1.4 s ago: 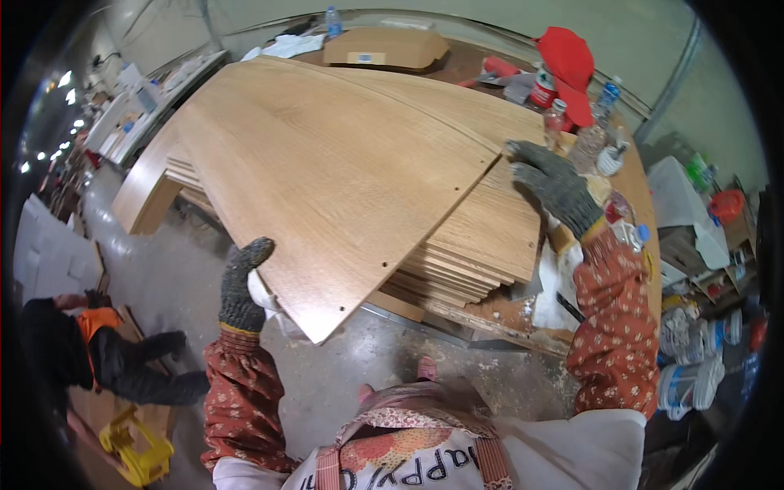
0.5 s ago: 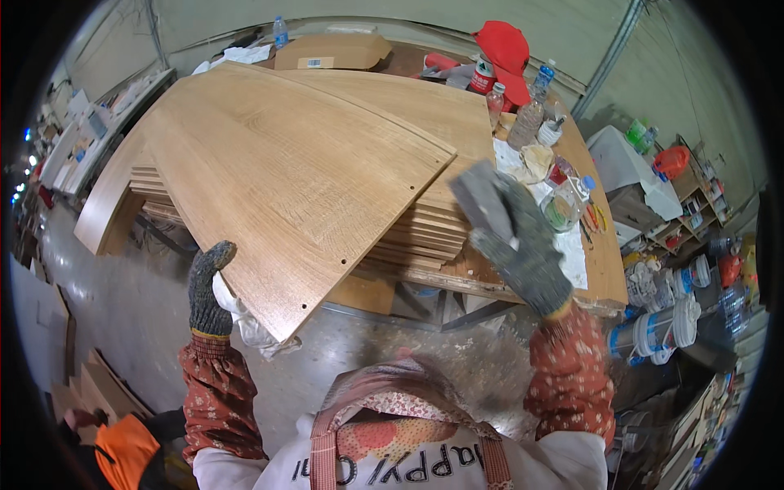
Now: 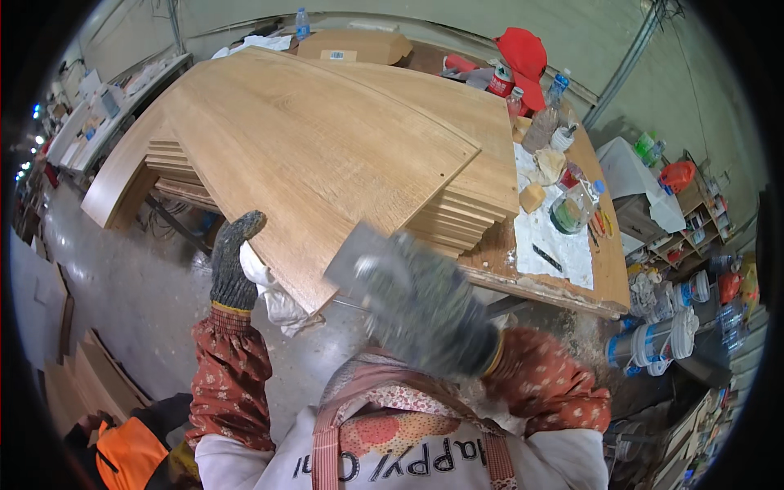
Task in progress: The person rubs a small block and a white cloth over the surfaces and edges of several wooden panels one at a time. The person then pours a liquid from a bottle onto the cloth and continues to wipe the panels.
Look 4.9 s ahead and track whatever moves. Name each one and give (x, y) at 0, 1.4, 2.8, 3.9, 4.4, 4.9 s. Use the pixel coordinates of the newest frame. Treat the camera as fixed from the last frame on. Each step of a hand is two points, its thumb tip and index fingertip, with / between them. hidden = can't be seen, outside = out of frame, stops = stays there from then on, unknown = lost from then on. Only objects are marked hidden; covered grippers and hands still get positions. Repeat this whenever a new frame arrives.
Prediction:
light wood panel with drilled holes: (294, 149) (287, 148) (299, 141) (325, 127) (317, 123) (301, 123)
white wiping cloth: (276, 292) (276, 271) (306, 346) (329, 273) (341, 267) (339, 269)
gray sanding block: (364, 263) (322, 322) (513, 221) (530, 227) (454, 269) (438, 261)
left hand: (255, 235)/(259, 219) (277, 237)/(273, 212) (277, 302)/(261, 282) (341, 247)/(330, 204) (346, 229)/(350, 200) (337, 221)/(348, 201)
right hand: (383, 322)/(369, 278) (350, 355)/(326, 331) (504, 224)/(523, 197) (503, 262)/(547, 223) (426, 299)/(462, 268) (397, 293)/(467, 251)

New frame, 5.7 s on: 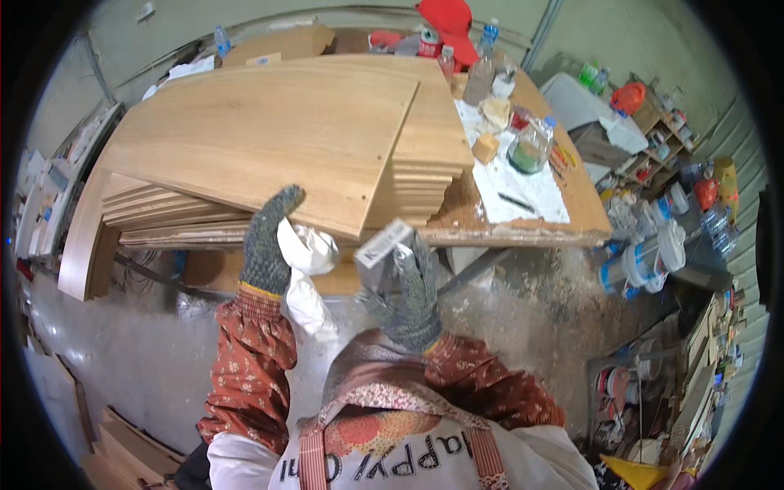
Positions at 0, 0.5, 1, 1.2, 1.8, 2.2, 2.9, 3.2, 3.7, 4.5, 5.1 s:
light wood panel with drilled holes: (245, 132) (263, 128) (268, 133) (260, 131) (246, 136) (252, 131) (249, 149) (236, 163) (218, 175) (216, 165) (233, 159)
white wiping cloth: (307, 267) (348, 281) (361, 285) (262, 284) (298, 266) (316, 253) (278, 297) (249, 322) (209, 355) (202, 357) (185, 352)
gray sanding block: (385, 255) (462, 250) (489, 194) stops
small tan sponge block: (485, 148) (485, 148) (485, 148) (484, 146) (432, 208) (397, 252) (341, 252) (303, 302) (288, 282) (392, 149) (226, 390)
left hand: (300, 227)/(300, 200) (334, 253)/(333, 236) (357, 254)/(337, 236) (340, 258)/(324, 238) (276, 233)/(272, 205) (292, 213)/(296, 193) (263, 260)/(256, 240) (247, 285)/(233, 265) (187, 295)/(201, 264) (176, 301)/(198, 273) (180, 298)/(200, 269)
right hand: (367, 287)/(393, 248) (439, 271)/(468, 243) (473, 172)/(488, 142) (482, 156)/(495, 125) (450, 211)/(442, 200) (413, 281)/(404, 245) (363, 270)/(350, 227) (334, 289)/(314, 268) (306, 288)/(290, 261) (378, 179)/(384, 146) (242, 383)/(229, 361)

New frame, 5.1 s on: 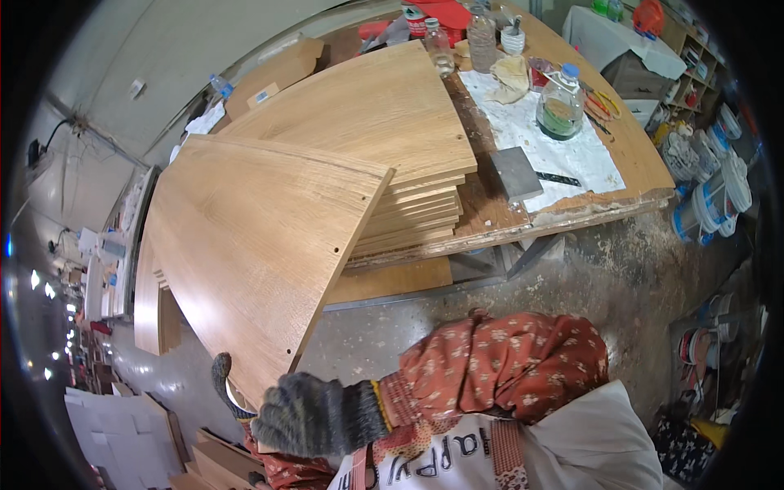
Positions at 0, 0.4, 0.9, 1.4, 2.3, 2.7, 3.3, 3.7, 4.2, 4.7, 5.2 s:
light wood panel with drilled holes: (239, 227) (244, 224) (223, 236) (223, 236) (236, 237) (227, 231) (209, 250) (208, 245) (197, 259) (187, 242) (208, 216)
white wiping cloth: (239, 399) (280, 410) (247, 435) (323, 204) (282, 412) (358, 248) (276, 310) (247, 347) (217, 370) (242, 211) (301, 95)
small tan sponge block: (263, 435) (402, 145) (472, 129) (472, 129) (472, 129) (472, 129) (472, 129) (472, 129) (472, 129) hidden hidden
left hand: (224, 359)/(241, 326) (221, 374)/(245, 348) (209, 437)/(204, 419) (217, 325)/(187, 273) (267, 348)/(243, 327) (269, 345)/(251, 325) (185, 368)/(198, 350) (190, 405)/(197, 376) (214, 398)/(211, 386) (175, 393)/(176, 374) (166, 399)/(173, 391)
right hand: (279, 426)/(266, 410) (410, 164)/(405, 135) (463, 106)/(470, 44) (322, 180)/(303, 129) (302, 416)/(275, 420) (376, 258)/(352, 233) (293, 322)/(261, 285) (264, 359)/(235, 330) (218, 373)/(194, 353) (219, 188)/(217, 169) (278, 80)/(281, 69)

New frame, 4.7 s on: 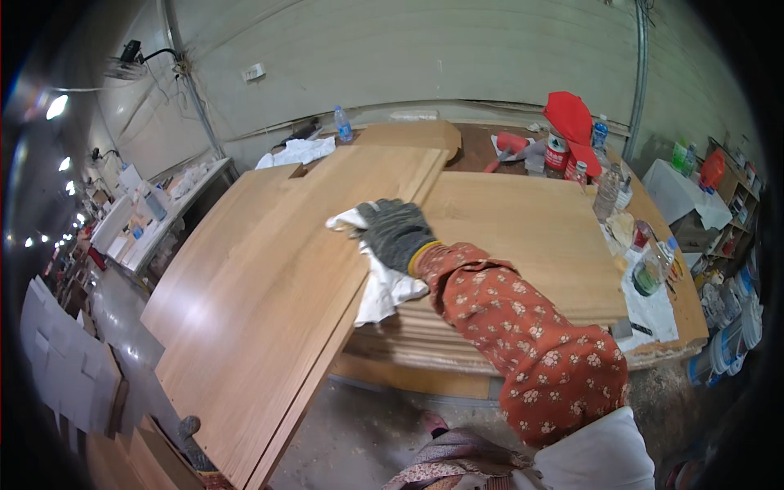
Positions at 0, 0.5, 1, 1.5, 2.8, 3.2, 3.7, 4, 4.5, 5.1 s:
light wood panel with drilled holes: (294, 269) (318, 252) (292, 260) (264, 253) (240, 250) (223, 258) (190, 264) (192, 264) (204, 254) (207, 253)
white wiping cloth: (377, 269) (451, 179) (479, 194) (468, 283) (272, 383) (282, 367) (197, 383) (191, 380) (183, 367) (176, 361)
left hand: (202, 421)/(209, 400) (169, 410)/(180, 403) (195, 483)/(167, 462) (155, 301)/(165, 292) (230, 372)/(223, 344) (188, 368)/(187, 356) (139, 332)/(150, 329) (143, 322)/(145, 319) (148, 320)/(152, 316) (147, 312)/(147, 310)
right hand: (362, 234)/(367, 213) (435, 153)/(438, 144) (464, 172)/(461, 155) (464, 255)/(482, 229) (272, 393)/(268, 387) (283, 358)/(310, 324) (194, 383)/(202, 362) (185, 379)/(194, 365) (177, 368)/(191, 347) (174, 363)/(182, 346)

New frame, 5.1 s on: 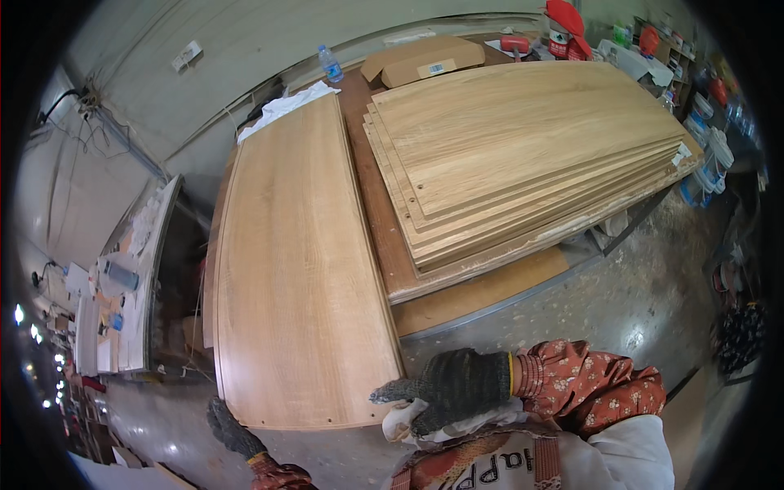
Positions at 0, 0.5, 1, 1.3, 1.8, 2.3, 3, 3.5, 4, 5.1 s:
light wood panel with drilled holes: (288, 245) (246, 171) stops
white wiping cloth: (410, 423) (590, 313) (693, 190) (567, 160) (688, 148) (637, 122) (586, 96) (590, 99) (588, 99) (574, 124)
small tan sponge block: hidden hidden hidden hidden (656, 113) (656, 113) (638, 117) (616, 79) (605, 70) (666, 114)
left hand: (218, 405)/(213, 401) (300, 321)/(279, 300) (408, 179)/(397, 161) (428, 173)/(404, 155) (450, 130)/(442, 111) (636, 135)/(639, 106) (592, 101)/(577, 84) (599, 111)/(584, 91) (595, 109)/(582, 91) (582, 143)/(570, 122)
right hand: (418, 427)/(389, 395) (594, 314)/(581, 284) (689, 184)/(685, 169) (573, 176)/(568, 151) (701, 129)/(702, 134) (660, 116)/(653, 106) (639, 123)/(638, 107) (618, 83)/(613, 74) (607, 73)/(602, 64) (626, 157)/(619, 131)

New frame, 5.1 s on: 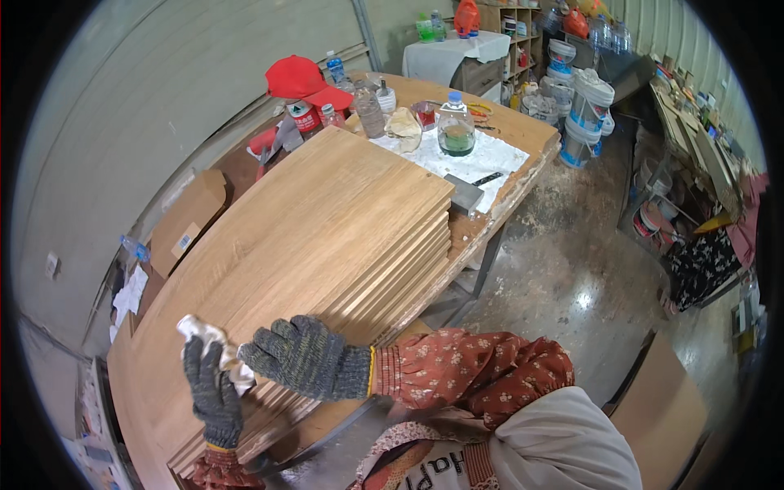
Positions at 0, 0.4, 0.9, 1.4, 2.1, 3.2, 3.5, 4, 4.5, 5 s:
white wiping cloth: (214, 349) (193, 385) (263, 389) outside outside (186, 410) (317, 271) (176, 455) (216, 391) (178, 410)
small tan sponge block: (435, 152) (482, 169) (301, 351) (336, 309) (169, 452) (257, 289) (373, 181) (370, 175) (378, 177) (351, 203)
left hand: (224, 373)/(213, 346) (205, 402)/(182, 384) (304, 417)/(285, 395) outside outside (218, 426)/(191, 410) (383, 312)/(365, 275) (183, 459)/(160, 445) (271, 411)/(244, 394) (201, 419)/(181, 405)
right hand: (277, 368)/(253, 339) (480, 180)/(485, 153) (318, 344)/(284, 333) (359, 307)/(324, 304) (177, 455)/(158, 453) (253, 306)/(251, 271) (384, 182)/(374, 159) (378, 169)/(372, 150) (385, 175)/(379, 158) (343, 213)/(347, 180)

